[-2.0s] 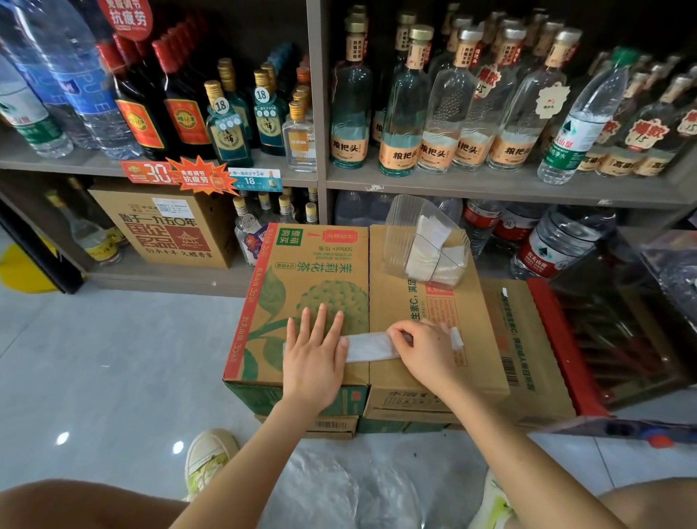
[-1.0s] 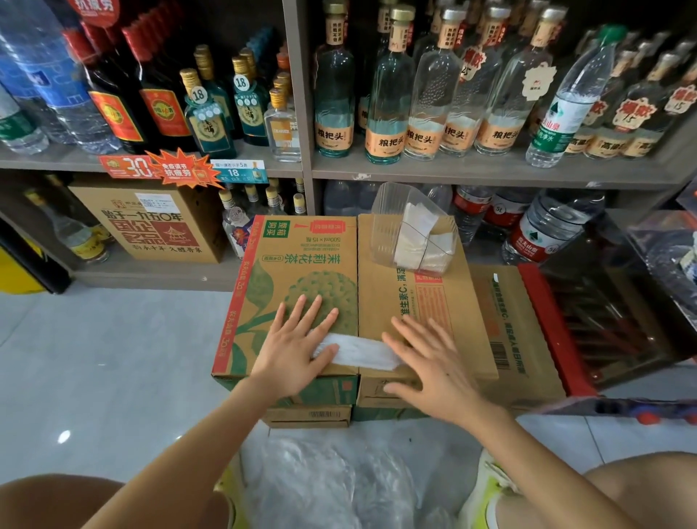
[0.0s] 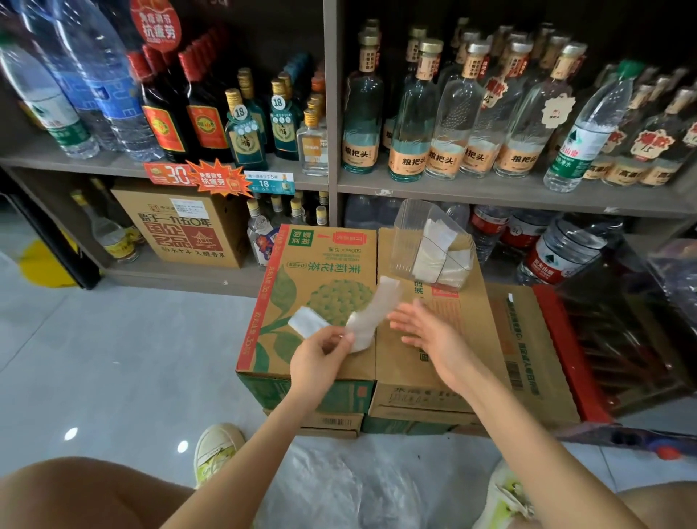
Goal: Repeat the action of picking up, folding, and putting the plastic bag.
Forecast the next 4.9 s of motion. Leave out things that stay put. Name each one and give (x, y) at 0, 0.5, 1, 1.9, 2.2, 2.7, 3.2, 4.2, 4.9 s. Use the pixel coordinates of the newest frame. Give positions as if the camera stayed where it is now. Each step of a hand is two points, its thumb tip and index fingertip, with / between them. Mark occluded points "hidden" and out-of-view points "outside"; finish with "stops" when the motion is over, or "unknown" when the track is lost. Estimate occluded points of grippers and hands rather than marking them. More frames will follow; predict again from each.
folded white translucent plastic bag: (357, 327) (352, 330) (335, 338) (336, 344) (333, 344) (330, 345) (325, 348) (339, 345) (359, 335)
left hand: (353, 332)/(353, 335) (346, 339)/(349, 333) (321, 308)/(303, 294) (303, 329)/(295, 309) (304, 314)/(291, 303) (338, 359)/(340, 337) (347, 363)/(342, 337) (326, 365)/(318, 347) (354, 336)/(353, 331)
right hand: (414, 299)/(391, 302) (363, 335)/(360, 336) (346, 342)/(341, 345) (358, 346)/(354, 311) (351, 344)/(349, 303) (357, 329)/(352, 308) (355, 354)/(351, 325) (370, 340)/(375, 344) (383, 305)/(390, 297)

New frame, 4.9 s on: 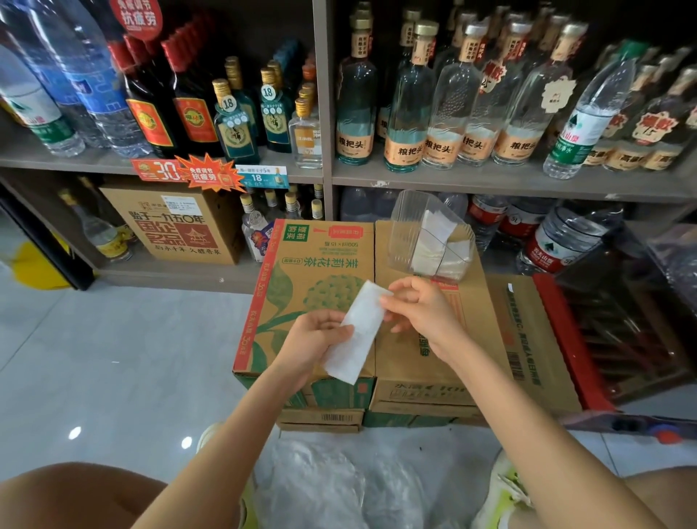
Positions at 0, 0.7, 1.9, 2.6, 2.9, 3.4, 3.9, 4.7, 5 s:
folded white translucent plastic bag: (357, 332) (359, 343) (382, 316) (462, 259) (464, 239) (455, 251) stops
left hand: (352, 333)/(351, 328) (348, 318)/(348, 312) (381, 311)/(372, 286) (402, 253)/(390, 236) (419, 223)/(394, 208) (417, 239)/(405, 215) stops
right hand: (381, 301)/(388, 292) (376, 328)/(365, 324) (396, 297)/(400, 303) (471, 253)/(474, 253) (472, 236)/(476, 237) (456, 245)/(462, 242) (452, 255)/(456, 242) (455, 255)/(459, 235) (447, 262)/(453, 238)

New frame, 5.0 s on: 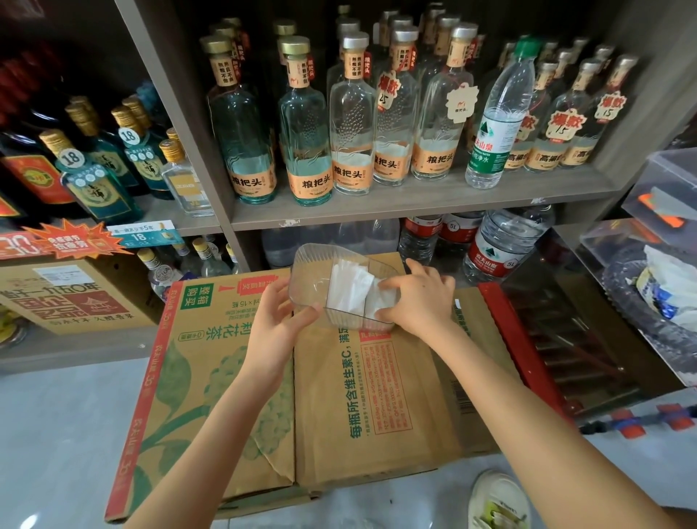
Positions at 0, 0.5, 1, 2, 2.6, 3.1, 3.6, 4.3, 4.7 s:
left hand: (320, 307)/(304, 277) (321, 279)/(297, 256) (194, 466)/(187, 427) (183, 462)/(186, 425) outside/(267, 490) (211, 505)/(218, 525) (131, 491)/(146, 523) outside/(243, 504) (154, 497)/(161, 501)
right hand: (372, 309)/(376, 277) (406, 335)/(408, 319) outside outside outside outside/(282, 494) outside (228, 517)/(226, 515) outside/(299, 466)

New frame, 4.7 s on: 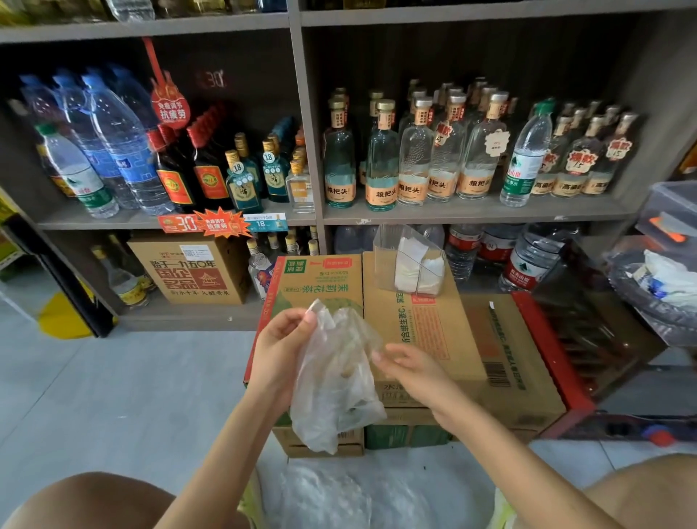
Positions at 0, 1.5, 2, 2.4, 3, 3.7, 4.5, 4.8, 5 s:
translucent plastic bag with handles: (335, 376) (329, 324) (335, 326) (336, 328) (331, 333) (317, 338) (338, 335) (331, 331) (333, 333)
left hand: (316, 314)/(317, 319) (269, 287)/(271, 297) (291, 356)/(293, 358) (308, 350)/(305, 354) (273, 354)/(269, 356) (265, 378)/(258, 363) (311, 324)/(301, 302) (311, 325)/(307, 303) (322, 351)/(317, 324)
right hand: (367, 352)/(376, 345) (400, 310)/(404, 301) (375, 354)/(378, 348) (383, 352)/(384, 346) (412, 353)/(409, 335) (284, 334)/(279, 315) (374, 320)/(386, 296) (351, 326)/(357, 302) (342, 350)/(343, 327)

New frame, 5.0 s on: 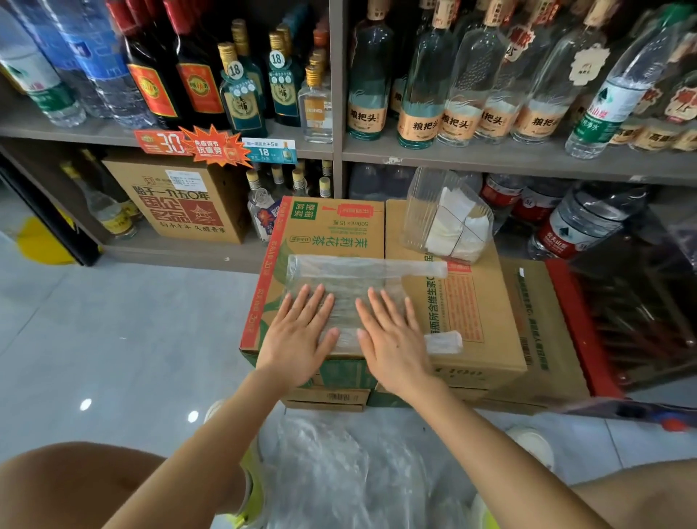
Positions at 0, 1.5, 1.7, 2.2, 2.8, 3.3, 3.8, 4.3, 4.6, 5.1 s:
translucent plastic bag with handles: (348, 302) (345, 299) (344, 299) (358, 299) (360, 300) (364, 301) (368, 311) (362, 308) (360, 307) (371, 307)
left hand: (336, 325)/(329, 288) (297, 282)/(288, 276) (291, 276)/(284, 279) (345, 300)/(338, 266) (351, 304)/(339, 267) (352, 307)/(337, 265) (330, 338)/(324, 321) (318, 289)/(311, 280) (313, 289)/(303, 277) (344, 308)/(339, 287)
right hand: (360, 326)/(361, 293) (390, 278)/(392, 287) (390, 275)/(393, 286) (394, 277)/(394, 285) (379, 301)/(381, 272) (388, 326)/(385, 307) (401, 319)/(398, 328) (403, 292)/(400, 294) (400, 287)/(399, 301) (399, 287)/(401, 303)

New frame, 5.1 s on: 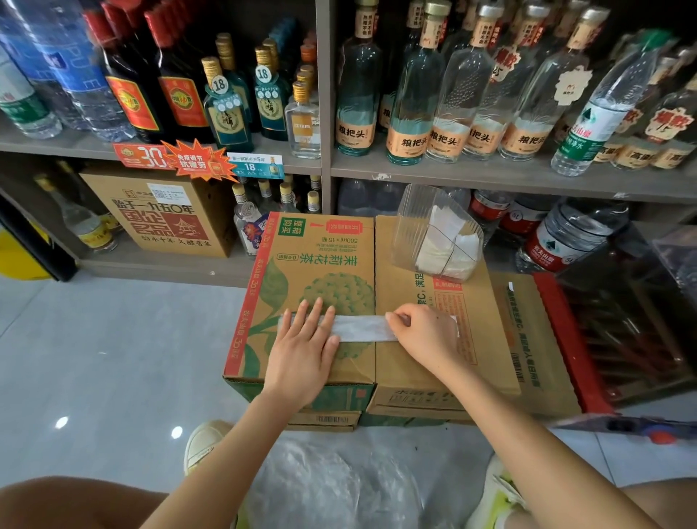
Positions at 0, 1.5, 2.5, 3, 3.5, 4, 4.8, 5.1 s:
translucent plastic bag with handles: (362, 328) (366, 324) (359, 307) (354, 335) (330, 336) (331, 333) (326, 335) (325, 333)
left hand: (334, 332)/(329, 307) (349, 334)/(343, 311) (345, 316)/(349, 312) (319, 319)/(327, 304) (315, 293)/(309, 291) (305, 306)/(300, 290) (332, 349)/(330, 322) (333, 349)/(328, 320)
right hand: (390, 307)/(393, 323) (388, 340)/(388, 337) (378, 320)/(383, 292) (358, 322)/(356, 321) (332, 348)/(356, 342) (354, 330)/(348, 295) (345, 330)/(331, 296) (348, 336)/(346, 322)

